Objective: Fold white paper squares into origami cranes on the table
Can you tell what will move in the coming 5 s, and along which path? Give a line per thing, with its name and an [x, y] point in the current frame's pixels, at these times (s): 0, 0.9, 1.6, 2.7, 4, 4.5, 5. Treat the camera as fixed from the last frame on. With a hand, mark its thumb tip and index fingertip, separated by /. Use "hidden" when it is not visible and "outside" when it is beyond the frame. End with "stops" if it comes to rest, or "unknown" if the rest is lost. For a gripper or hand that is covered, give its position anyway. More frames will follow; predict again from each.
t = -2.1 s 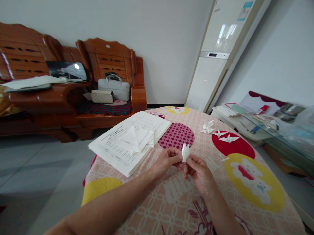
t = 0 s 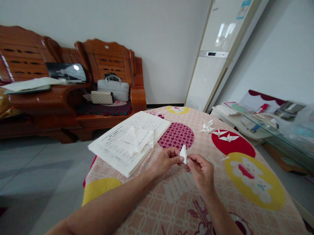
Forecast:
left hand: [185, 159]/[182, 160] [185, 158]/[182, 160] [184, 156]/[181, 159] [185, 159]/[181, 166] [184, 156]/[181, 165] [185, 158]/[182, 164] [181, 151]/[179, 154]
right hand: [187, 160]/[185, 160] [184, 161]/[186, 163] [184, 159]/[184, 159] [186, 160]/[188, 170] [186, 159]/[187, 168] [186, 159]/[190, 170] [187, 163]/[187, 171]

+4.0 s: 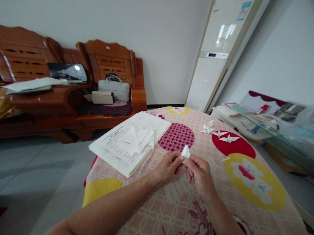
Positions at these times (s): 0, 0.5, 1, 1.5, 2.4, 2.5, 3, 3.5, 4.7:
white origami paper crane: [185, 153] [186, 153] [184, 155] [183, 156] [181, 156] [180, 157] [182, 159] [181, 160] [181, 163]
left hand: [185, 157]/[181, 166] [185, 158]/[183, 165] [181, 152]/[179, 155] [181, 151]/[179, 154] [177, 149]/[181, 157] [177, 148]/[180, 157] [180, 152]/[182, 161] [178, 149]/[180, 160] [183, 154]/[181, 164]
right hand: [187, 159]/[187, 169] [187, 159]/[190, 171] [187, 163]/[188, 172] [187, 163]/[186, 170] [181, 162]/[180, 163] [185, 158]/[181, 164] [188, 156]/[179, 164] [188, 157]/[179, 164] [184, 161]/[178, 159]

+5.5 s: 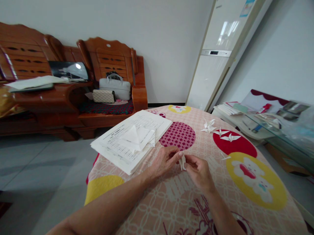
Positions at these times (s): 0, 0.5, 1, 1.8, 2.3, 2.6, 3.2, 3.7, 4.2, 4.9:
white origami paper crane: [183, 162] [187, 157] [189, 160] [187, 157] [187, 157] [186, 156] [189, 156] stops
left hand: [183, 152]/[181, 162] [187, 164]/[187, 153] [187, 160]/[190, 158] [182, 155]/[181, 161] [184, 154]/[183, 160] [185, 153]/[181, 159] [185, 155]/[183, 161] [186, 155]/[184, 165] stops
right hand: [183, 163]/[179, 158] [188, 159]/[186, 162] [190, 161]/[188, 163] [191, 156]/[191, 157] [190, 156]/[187, 161] [193, 155]/[188, 160] [191, 155]/[190, 167] [190, 155]/[189, 166] [190, 155]/[189, 166] [190, 154]/[192, 166]

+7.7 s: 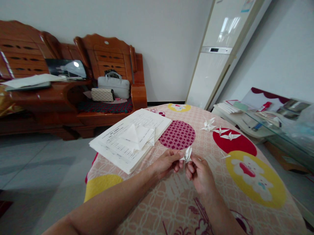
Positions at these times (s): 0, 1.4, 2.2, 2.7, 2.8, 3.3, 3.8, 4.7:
right hand: [190, 154]/[190, 165] [192, 155]/[191, 167] [192, 156]/[190, 167] [192, 155]/[191, 166] [191, 155]/[192, 167] [193, 155]/[194, 168] [193, 154]/[196, 167] [195, 151]/[196, 164]

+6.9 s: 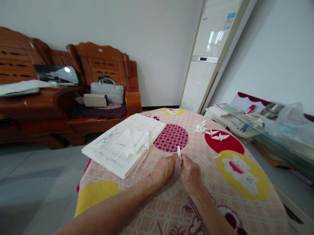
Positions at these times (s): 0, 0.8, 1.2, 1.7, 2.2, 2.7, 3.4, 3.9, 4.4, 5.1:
left hand: [172, 164]/[176, 159] [174, 164]/[178, 162] [173, 163]/[177, 162] [173, 163]/[177, 163] [173, 163]/[177, 162] [173, 163]/[177, 162] [174, 163]/[178, 162] [173, 162]/[177, 162] [173, 163]/[178, 163] [175, 162]/[182, 150]
right hand: [186, 161]/[179, 159] [186, 159]/[181, 163] [186, 160]/[181, 163] [186, 160]/[181, 163] [186, 160]/[181, 163] [187, 160]/[182, 162] [188, 159]/[182, 162] [185, 161]/[182, 164] [185, 161]/[182, 166] [188, 161]/[183, 161]

